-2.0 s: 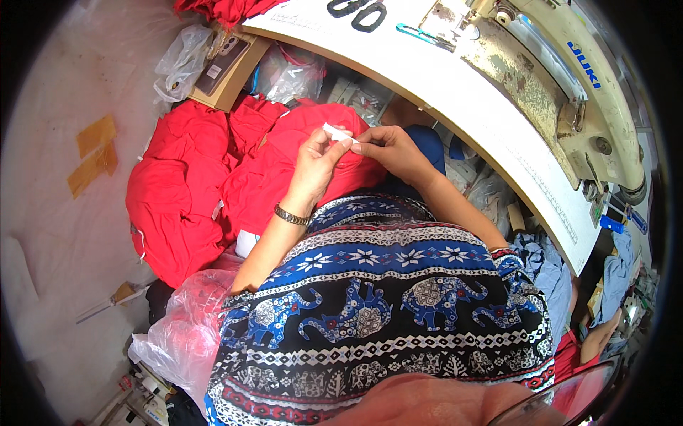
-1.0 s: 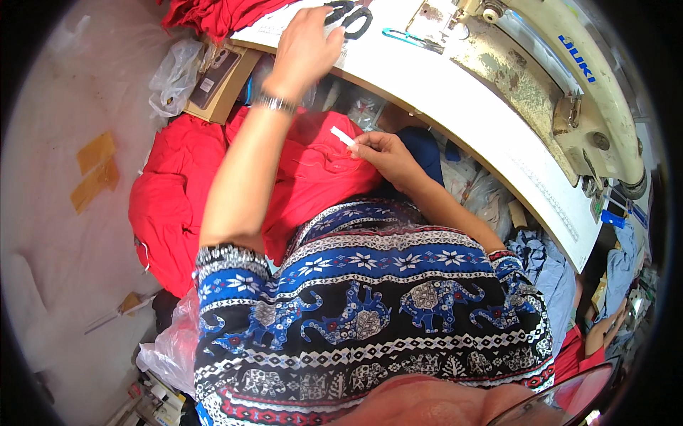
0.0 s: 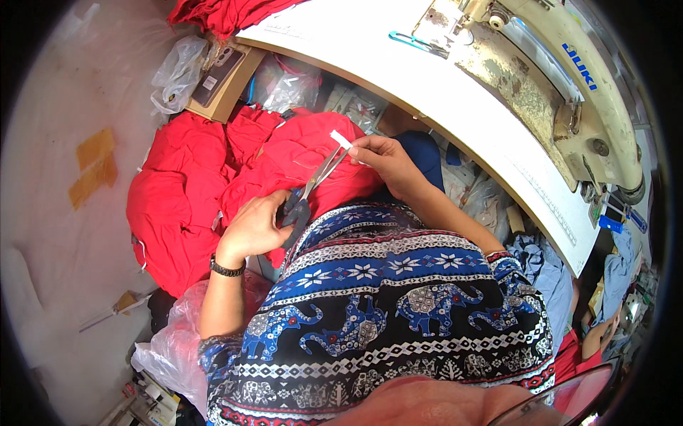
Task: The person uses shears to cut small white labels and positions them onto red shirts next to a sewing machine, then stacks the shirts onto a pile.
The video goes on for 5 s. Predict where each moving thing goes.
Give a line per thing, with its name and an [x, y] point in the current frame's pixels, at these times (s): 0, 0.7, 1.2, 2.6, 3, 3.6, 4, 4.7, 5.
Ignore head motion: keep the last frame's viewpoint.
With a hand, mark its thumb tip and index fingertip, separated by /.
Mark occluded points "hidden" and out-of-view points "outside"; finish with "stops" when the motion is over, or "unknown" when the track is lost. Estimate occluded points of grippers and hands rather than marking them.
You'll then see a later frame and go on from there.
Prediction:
black-handled shears: [307, 192] [316, 192] [330, 50] hidden [344, 21] stops
red shirt with white neck tape: [293, 165] [298, 167] [319, 172] [210, 80] [356, 181] [307, 173] [279, 198] [279, 198] hidden
red shirt with white neck tape: [176, 208] [176, 208] [176, 208] [176, 208] [176, 208] [176, 208] [164, 215] [140, 221] [246, 200]
left hand: [290, 225]/[288, 205] [303, 223]/[303, 209] [317, 72]/[303, 63] [62, 266]/[47, 250] [188, 266]/[179, 262] [277, 233]/[277, 205] [197, 190]/[169, 189] [83, 222]/[81, 208] [353, 225]/[363, 204]

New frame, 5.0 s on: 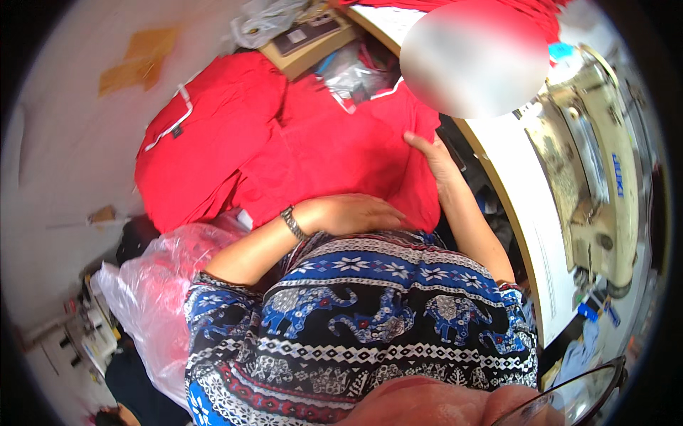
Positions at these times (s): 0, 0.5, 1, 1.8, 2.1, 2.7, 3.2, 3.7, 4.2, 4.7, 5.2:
red shirt with white neck tape: [347, 154] [388, 167] [411, 165] [408, 161] [411, 158] [426, 153] [412, 154] [411, 148] [395, 144] [373, 149] [385, 144]
left hand: [392, 225]/[403, 210] [366, 117]/[369, 108] [362, 171]/[360, 157] [347, 159]/[366, 144] [342, 164]/[374, 148] [356, 198]/[375, 175] [389, 169]/[394, 163] [383, 170]/[390, 164] [376, 195]/[380, 196] [381, 207]/[387, 206] [380, 192]/[386, 189]
right hand: [418, 133]/[406, 123] [431, 173]/[436, 150] [403, 149]/[398, 134] [401, 184]/[402, 166] [391, 163]/[394, 147] [409, 165]/[414, 158] [398, 176]/[404, 166] [396, 175]/[396, 171] [391, 202]/[392, 197] [394, 172]/[395, 176] [399, 167]/[397, 161]

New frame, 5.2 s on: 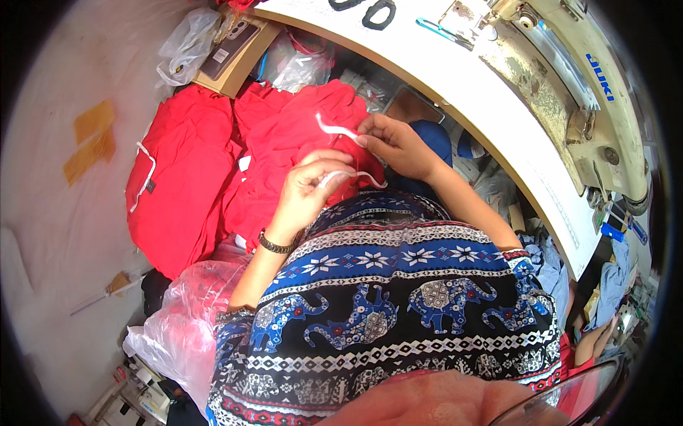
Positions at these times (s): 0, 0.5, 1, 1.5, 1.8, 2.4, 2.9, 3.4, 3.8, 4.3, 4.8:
red shirt with white neck tape: [297, 144] [299, 144] [307, 145] [304, 145] [306, 143] [311, 141] [314, 141] [302, 144] stops
left hand: [345, 179]/[351, 174] [341, 173]/[346, 164] [340, 176]/[337, 168] [347, 178]/[346, 171] [342, 175]/[343, 169] [333, 163]/[323, 161] [312, 155]/[284, 151] [358, 151]/[339, 139] [353, 147]/[332, 133] [352, 144]/[335, 133] [354, 139]/[353, 126]
right hand: [361, 145]/[358, 139] [353, 164]/[347, 161] [356, 172]/[349, 166] [361, 167]/[356, 162] [360, 167]/[356, 160] [364, 162]/[358, 152] [374, 164]/[384, 152] [348, 178]/[337, 114] [353, 160]/[340, 123] [362, 151]/[359, 140] [367, 150]/[363, 146]

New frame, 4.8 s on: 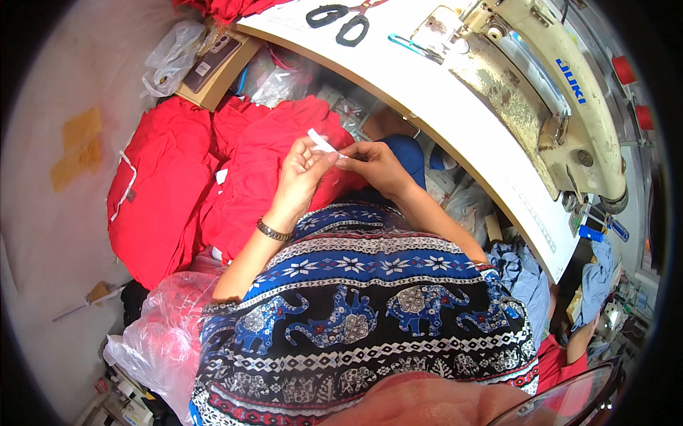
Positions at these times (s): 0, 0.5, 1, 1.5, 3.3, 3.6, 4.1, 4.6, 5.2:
black-handled shears: [347, 17] [347, 17] [347, 17] [347, 17] [290, 201] [257, 146] [360, 7] [346, 8] [346, 8]
red shirt with white neck tape: [272, 160] [269, 165] [267, 163] [273, 161] [276, 164] [287, 165] [299, 165] [280, 160] [250, 64]
left hand: [326, 153]/[325, 140] [328, 149]/[329, 143] [330, 150]/[330, 151] [328, 145]/[328, 146] [269, 225]/[270, 207] [259, 166]/[254, 158] [359, 31]/[347, 20] [267, 184]/[264, 168] [117, 91]/[107, 78]
right hand: [339, 163]/[335, 160] [338, 164]/[335, 161] [336, 161]/[331, 158] [337, 158]/[332, 159] [331, 171]/[325, 170] [341, 156]/[334, 152] [338, 180]/[332, 163] [330, 118]/[317, 108] unknown

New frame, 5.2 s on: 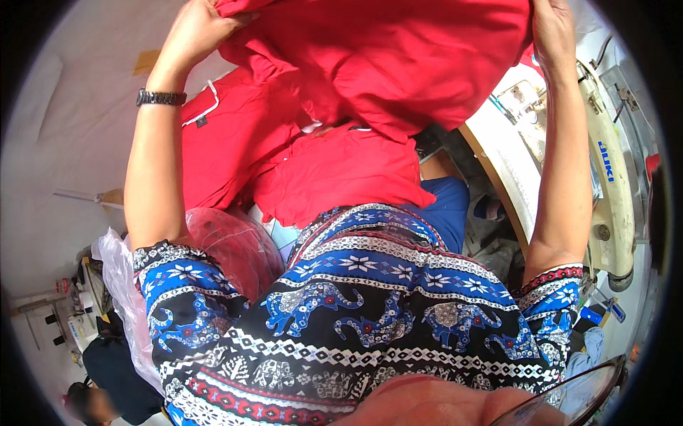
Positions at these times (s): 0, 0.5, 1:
red shirt with white neck tape: [384, 59] [378, 54] [348, 169]
left hand: [250, 19]/[245, 4] [189, 56]/[186, 36] [257, 184]/[253, 145]
right hand: outside [605, 82]/[596, 59] [445, 133]/[442, 107]

